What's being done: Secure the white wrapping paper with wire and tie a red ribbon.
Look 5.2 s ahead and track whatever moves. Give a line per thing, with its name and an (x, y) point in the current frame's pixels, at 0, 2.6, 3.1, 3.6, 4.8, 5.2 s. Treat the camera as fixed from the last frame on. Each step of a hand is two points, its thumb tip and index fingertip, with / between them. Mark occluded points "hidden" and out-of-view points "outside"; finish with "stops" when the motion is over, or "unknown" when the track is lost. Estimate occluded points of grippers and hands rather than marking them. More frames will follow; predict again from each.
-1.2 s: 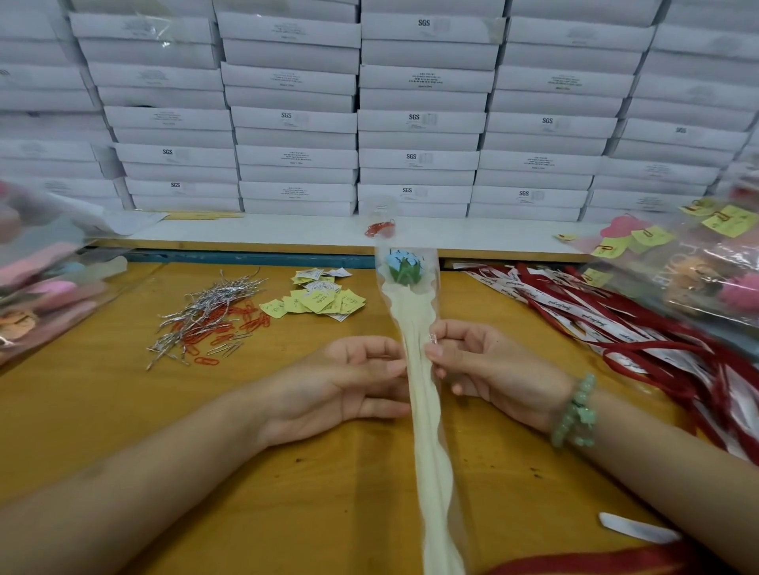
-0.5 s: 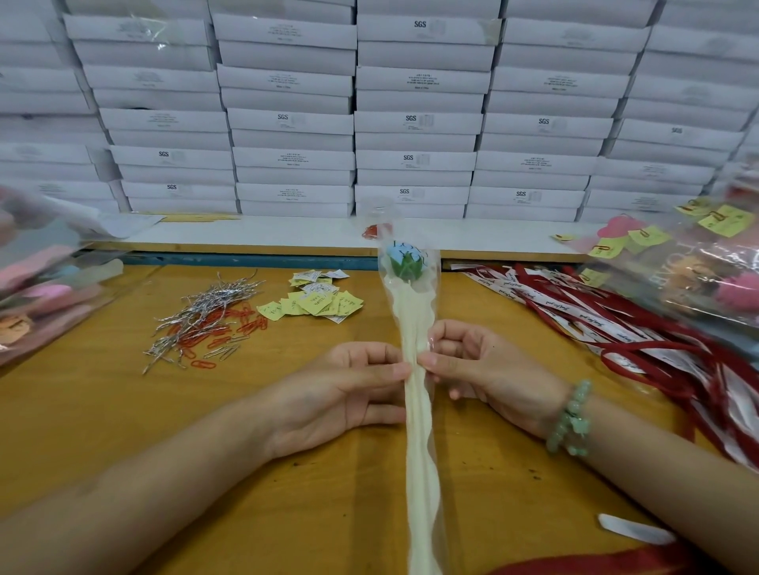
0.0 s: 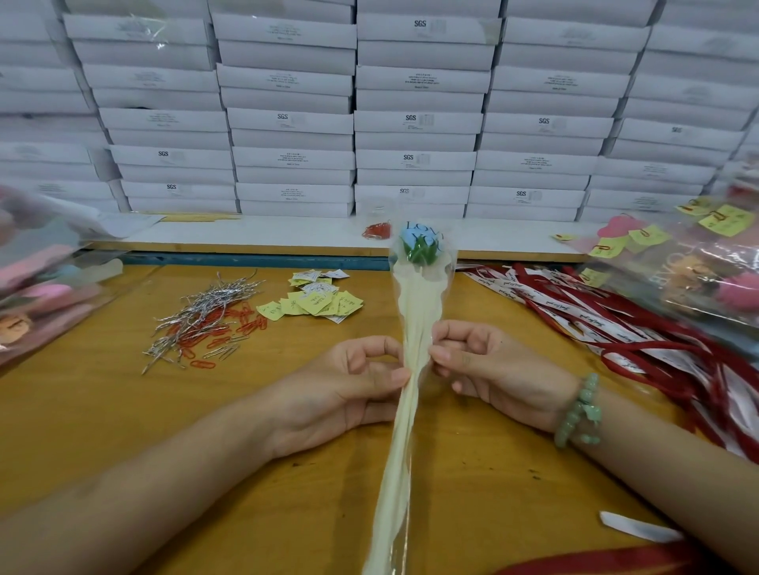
blue rose in white paper and clear sleeve: (416, 350) hidden hidden (409, 355) (399, 343) (407, 345)
silver twist tie: hidden hidden hidden (297, 256) (396, 344) (398, 357)

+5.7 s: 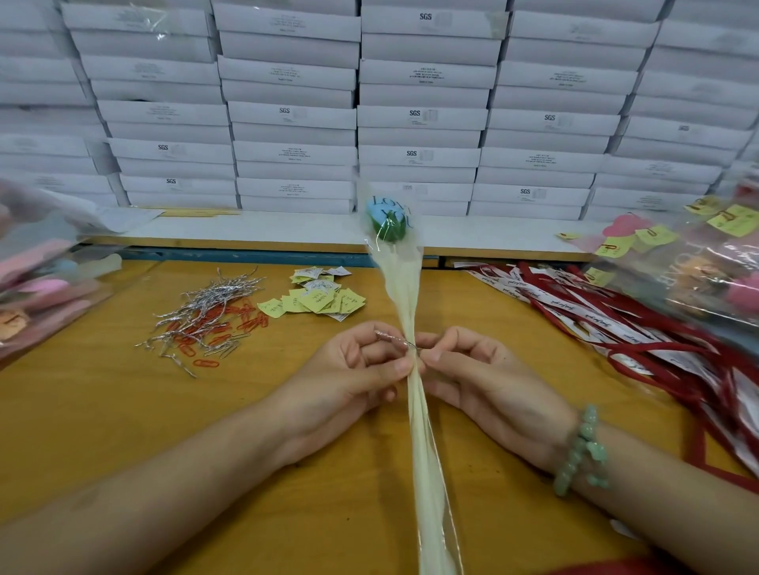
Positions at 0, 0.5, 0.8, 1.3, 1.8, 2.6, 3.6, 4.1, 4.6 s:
silver twist tie: (403, 343) (410, 346) (414, 354) (420, 361) (416, 357) (417, 358) (417, 363) (412, 358) (411, 360)
left hand: (416, 369)/(413, 346) (411, 369)/(410, 344) (416, 373)/(416, 349) (421, 376)/(422, 360) (412, 356)/(418, 361) (414, 365)/(424, 360) (416, 357)/(416, 355) (410, 354)/(410, 341) (407, 354)/(404, 341)
right hand: (421, 360)/(427, 363) (418, 366)/(417, 363) (423, 372)/(409, 360) (423, 374)/(405, 346) (422, 366)/(401, 339) (422, 365)/(404, 343) (413, 358)/(408, 352) (413, 359)/(406, 350) (410, 373)/(410, 363)

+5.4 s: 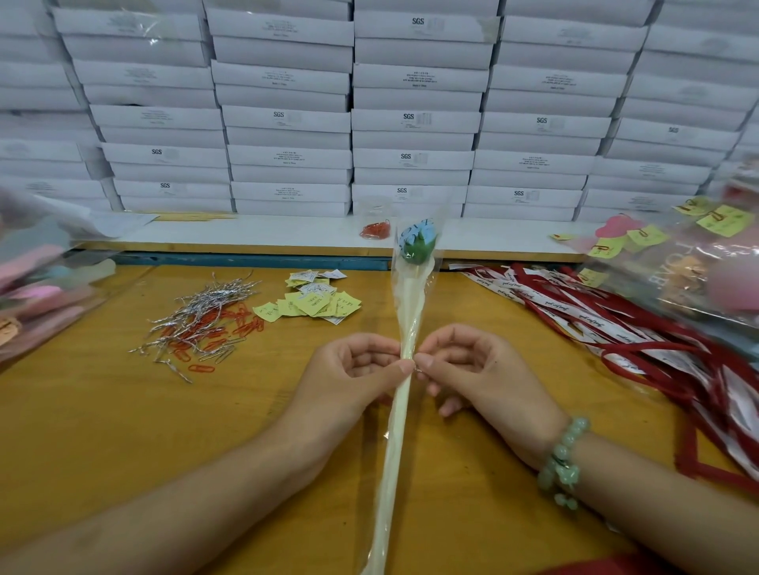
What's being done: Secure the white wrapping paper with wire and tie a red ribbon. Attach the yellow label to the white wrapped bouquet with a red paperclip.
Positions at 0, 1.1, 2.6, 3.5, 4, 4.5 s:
blue rose in white paper and clear sleeve: (407, 351) (394, 358) (458, 446) (406, 456) (406, 463) (403, 464)
left hand: (410, 367)/(407, 352) (418, 380)/(404, 343) (453, 408)/(482, 370) (258, 316)/(273, 297) (261, 321)/(273, 314) (253, 309)/(257, 297)
right hand: (414, 361)/(414, 358) (402, 393)/(392, 407) (467, 308)/(464, 296) (403, 327)/(413, 326) (397, 338)/(402, 333) (395, 336)/(398, 334)

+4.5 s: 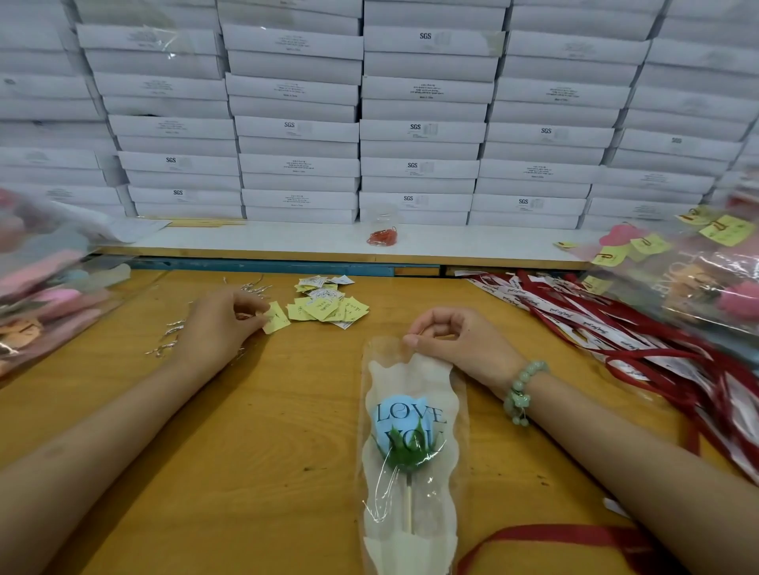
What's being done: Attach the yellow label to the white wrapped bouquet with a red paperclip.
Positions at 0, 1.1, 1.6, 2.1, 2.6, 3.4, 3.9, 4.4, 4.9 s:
blue rose in white paper and clear sleeve: (410, 466) (395, 464) stops
yellow paper label: (274, 318) (371, 342) (408, 328) (408, 355) (407, 359) (407, 360) stops
left hand: (264, 313)/(268, 301) (366, 331)/(362, 313) (389, 338)/(389, 325) (346, 320)/(359, 310) (268, 331)/(257, 328) (250, 303)/(251, 307) (238, 296)/(238, 300) (238, 291)/(235, 295) (234, 290)/(231, 295)
right hand: (403, 341)/(406, 339) (380, 343)/(380, 332) (410, 312)/(406, 327) (390, 334)/(399, 338) (387, 338)/(393, 342) (387, 338)/(390, 344) (386, 342)/(388, 346) stops

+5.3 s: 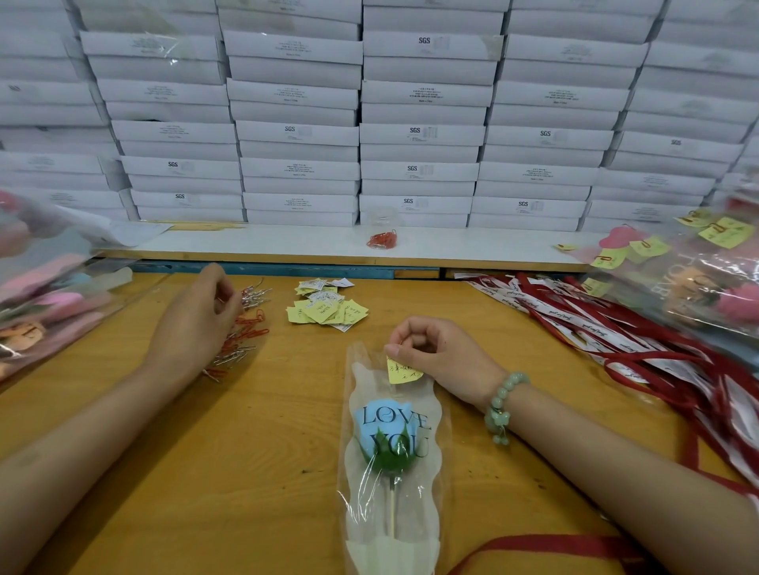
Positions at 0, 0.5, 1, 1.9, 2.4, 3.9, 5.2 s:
yellow paper label: (403, 369) (404, 370) (402, 371) (403, 371) (402, 371) (394, 362) (382, 361)
red paperclip: hidden hidden hidden hidden hidden (393, 347) (410, 320)
left hand: (239, 294)/(236, 300) (236, 308)/(234, 314) (242, 323)/(252, 316) (227, 309)/(244, 292) (239, 311)/(253, 314) (394, 351)/(394, 357) (380, 346)/(391, 339)
right hand: (382, 348)/(386, 352) (382, 348)/(386, 352) (382, 350)/(387, 353) (381, 351)/(386, 354) (381, 350)/(387, 355) (382, 331)/(389, 347) (413, 303)/(421, 316)

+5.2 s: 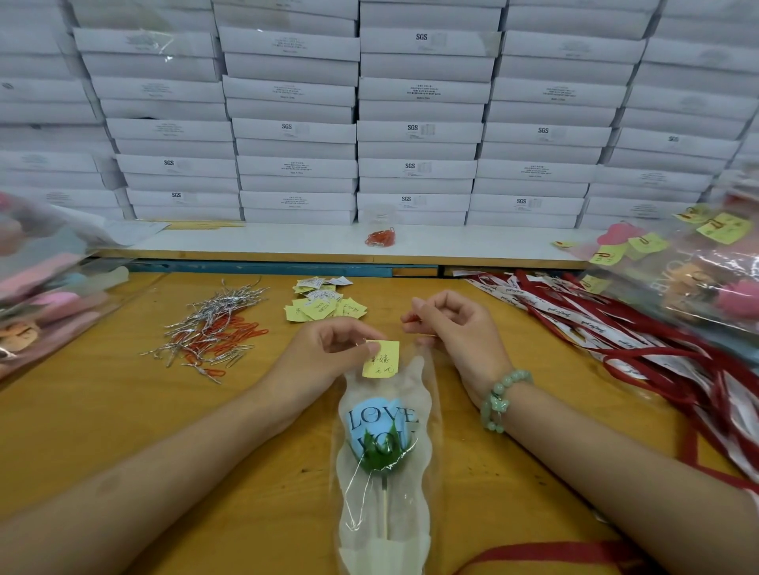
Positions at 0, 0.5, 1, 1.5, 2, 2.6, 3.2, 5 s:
blue rose in white paper and clear sleeve: (384, 465) (384, 467) (385, 469) (378, 468) (378, 467) (374, 464) (397, 437) hidden
yellow paper label: (381, 359) (377, 361) (380, 363) (375, 362) (373, 361) (369, 358) (406, 317) hidden
red paperclip: (409, 318) (400, 325) (390, 332) (384, 338) (379, 345) (372, 351) (411, 312) hidden
left hand: (379, 344)/(390, 337) (378, 346)/(383, 335) (381, 347)/(384, 339) (375, 346)/(372, 339) (375, 344)/(373, 336) (370, 338)/(371, 329) (393, 351)/(389, 329) unknown
right hand: (412, 301)/(420, 313) (403, 323)/(399, 311) (391, 321)/(396, 315) (380, 327)/(387, 322) (375, 333)/(380, 332) (375, 336)/(373, 332) (413, 303)/(415, 300) unknown

